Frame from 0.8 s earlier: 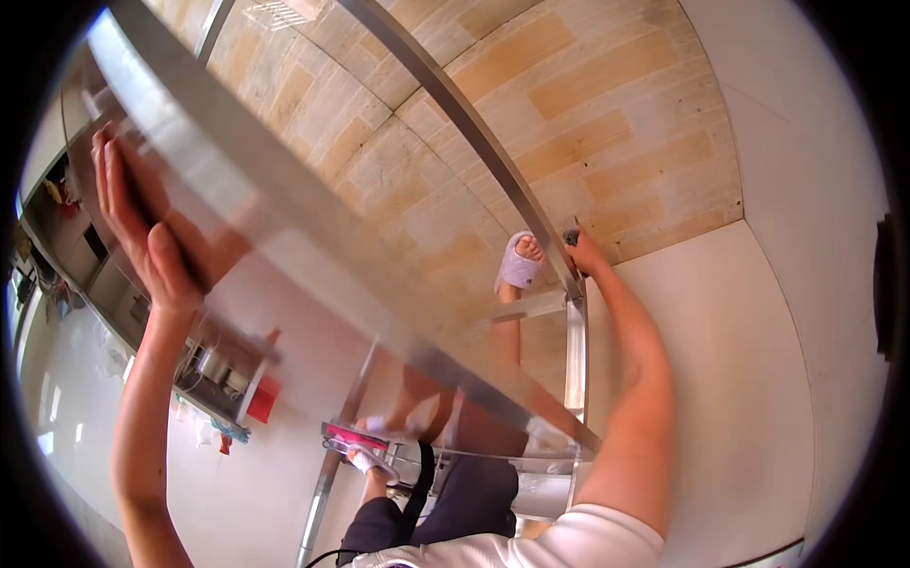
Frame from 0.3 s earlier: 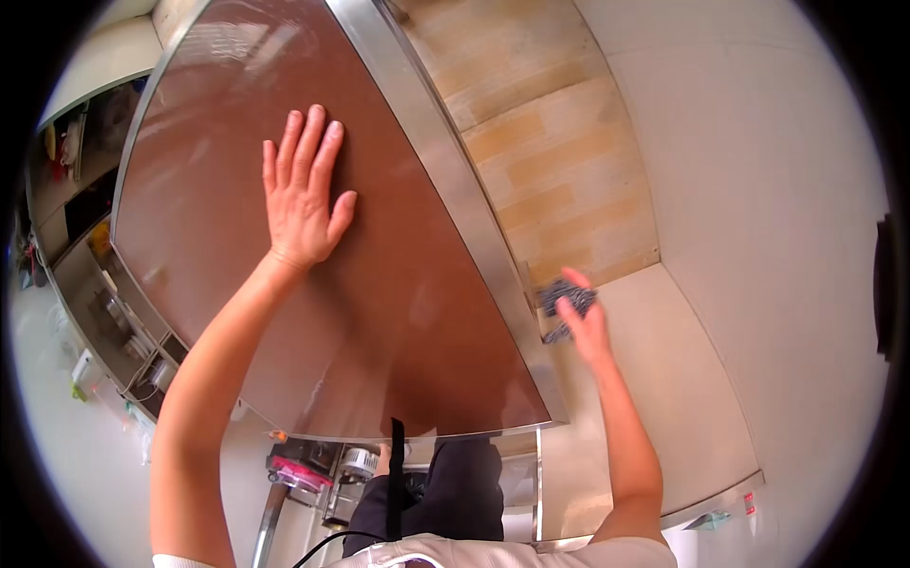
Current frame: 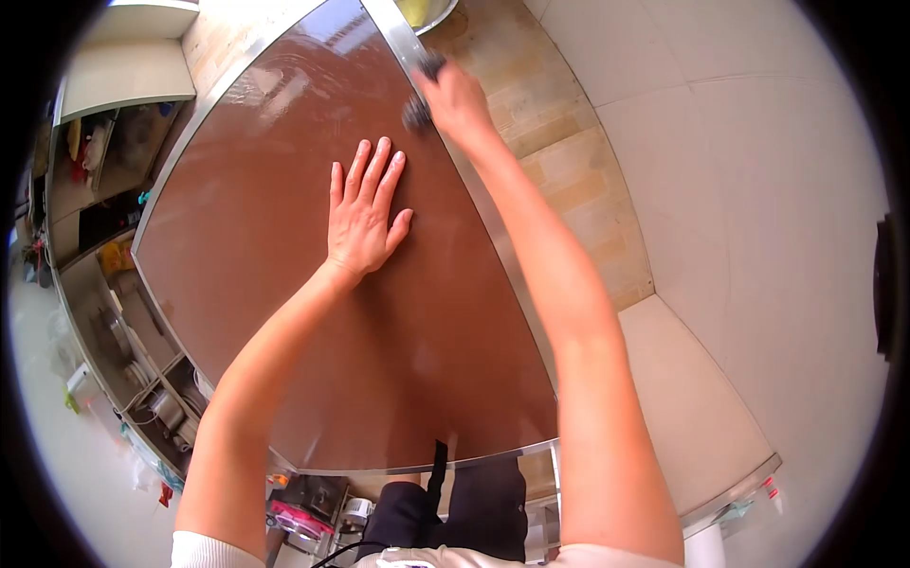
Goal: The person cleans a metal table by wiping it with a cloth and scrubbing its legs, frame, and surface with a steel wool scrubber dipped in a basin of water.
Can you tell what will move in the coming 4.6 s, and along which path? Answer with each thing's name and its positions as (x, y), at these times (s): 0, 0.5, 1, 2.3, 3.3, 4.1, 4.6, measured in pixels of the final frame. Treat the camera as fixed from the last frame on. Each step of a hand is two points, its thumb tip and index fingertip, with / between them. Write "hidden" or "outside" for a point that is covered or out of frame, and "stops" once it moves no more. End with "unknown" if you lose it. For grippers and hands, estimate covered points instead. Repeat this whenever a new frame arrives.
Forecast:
steel wool scrubber: (422, 92) (570, 420) (478, 206) (451, 142) (538, 324) (366, 352) (477, 460)
brown metal-framed table: (348, 256) (348, 256) (348, 256) (348, 256) (303, 294) (274, 288) (229, 295)
left hand: (402, 210)/(399, 154) (410, 204)/(406, 159) (410, 201)/(410, 158) (395, 196)/(384, 142) (227, 401)/(237, 399) (214, 392)/(195, 377) (343, 410)/(313, 363)
right hand: (412, 77)/(433, 70) (575, 402)/(577, 401) (506, 202)/(506, 196) (446, 131)/(463, 114) (528, 301)/(530, 305) (348, 344)/(368, 337) (463, 456)/(476, 442)

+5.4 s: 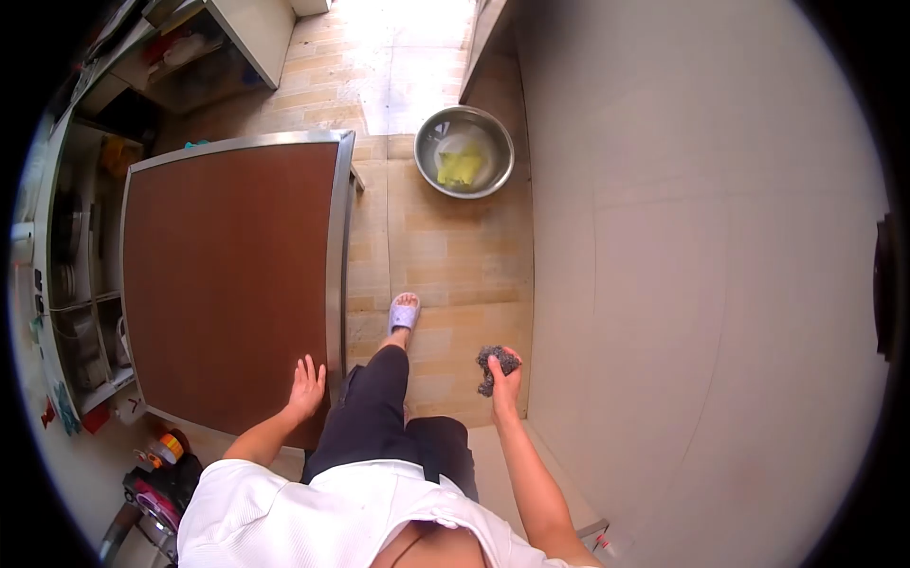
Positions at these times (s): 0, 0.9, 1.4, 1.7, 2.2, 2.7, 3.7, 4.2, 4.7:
steel wool scrubber: (493, 366) (445, 113) hidden hidden hidden hidden (461, 154) (479, 157) (374, 153)
teal detergent jug: (196, 143) (196, 143) (196, 143) (196, 143) (196, 143) (227, 142) (382, 125) stops
left hand: (312, 389)/(319, 365) (339, 186)/(315, 158) (239, 163)/(213, 164) (207, 160)/(184, 168) (188, 158)/(169, 161) (188, 159)/(169, 162) (339, 139)/(323, 123) (412, 102)/(412, 99) (398, 132)/(405, 126)
right hand: (492, 355)/(505, 346) (442, 136)/(442, 131) (315, 126)/(319, 131) (285, 137)/(299, 134) (198, 140)/(191, 138) (232, 133)/(238, 132) (463, 161)/(459, 153) (485, 150)/(476, 153) (382, 153)/(376, 150)

